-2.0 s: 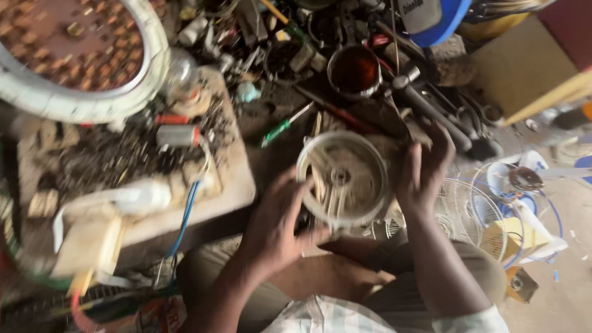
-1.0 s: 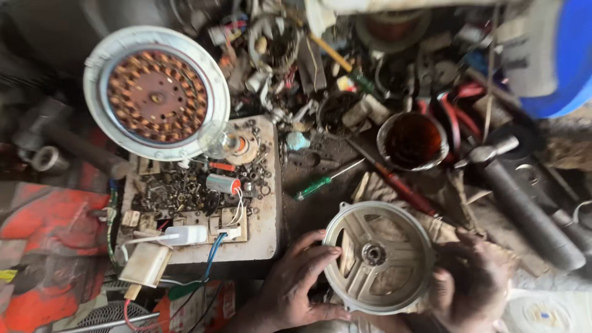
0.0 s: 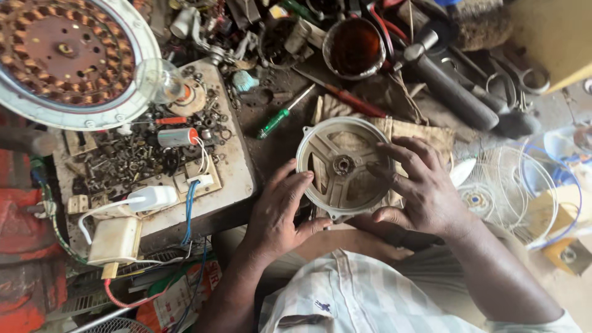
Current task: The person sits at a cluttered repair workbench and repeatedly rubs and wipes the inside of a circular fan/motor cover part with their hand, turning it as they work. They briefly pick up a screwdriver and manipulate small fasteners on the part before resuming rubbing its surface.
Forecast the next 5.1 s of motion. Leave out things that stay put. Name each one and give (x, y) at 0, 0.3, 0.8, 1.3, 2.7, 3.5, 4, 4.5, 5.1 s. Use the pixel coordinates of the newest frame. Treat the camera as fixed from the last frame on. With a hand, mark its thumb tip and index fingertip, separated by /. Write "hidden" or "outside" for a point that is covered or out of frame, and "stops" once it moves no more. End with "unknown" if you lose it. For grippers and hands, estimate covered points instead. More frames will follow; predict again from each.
left hand: (329, 224)/(307, 174) (331, 222)/(311, 174) (331, 221)/(311, 174) (331, 223)/(309, 174) (194, 87)/(195, 95) (196, 93)/(192, 92) (203, 115)/(195, 98) (205, 116)/(193, 96) (193, 88)/(189, 92)
right hand: (371, 217)/(371, 167) (361, 219)/(359, 161) (357, 207)/(352, 156) (381, 185)/(384, 142) (356, 195)/(388, 147) (356, 193)/(390, 148) (356, 187)/(390, 148) (357, 184)/(392, 147) (357, 182)/(391, 147)

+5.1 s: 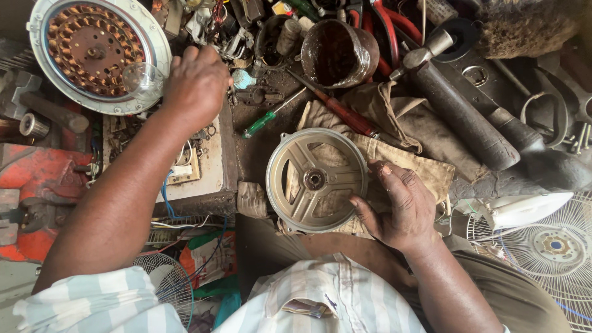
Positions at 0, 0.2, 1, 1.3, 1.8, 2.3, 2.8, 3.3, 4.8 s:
round grey metal motor cover with spokes: (316, 179) (316, 179) (316, 179) (316, 179) (316, 179) (324, 176) (336, 175) stops
left hand: (223, 79)/(221, 83) (228, 90)/(225, 85) (207, 73)/(205, 78) (187, 91)/(186, 93) (225, 114)/(232, 106) (317, 235)/(300, 170) (332, 226)/(317, 171) (334, 222)/(319, 170) (332, 224)/(320, 175)
right hand: (352, 196)/(384, 166) (353, 195)/(384, 166) (355, 194)/(385, 165) (355, 191)/(387, 163) (376, 182)/(385, 159) (350, 206)/(347, 167) (356, 227)/(365, 154) (381, 232)/(377, 162) (350, 228)/(366, 157)

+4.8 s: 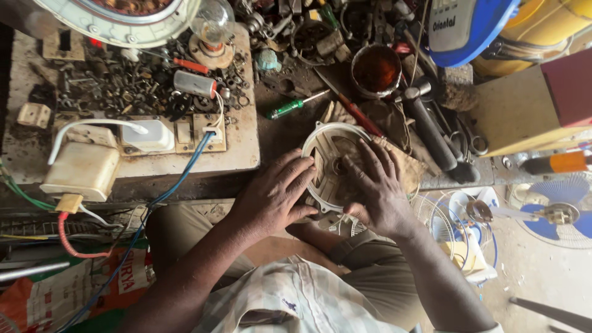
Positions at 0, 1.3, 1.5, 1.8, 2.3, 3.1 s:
right hand: (346, 212)/(349, 157) (349, 188)/(352, 156) (342, 190)/(343, 160) (341, 192)/(337, 163) (355, 190)/(361, 169) (363, 184)/(354, 165)

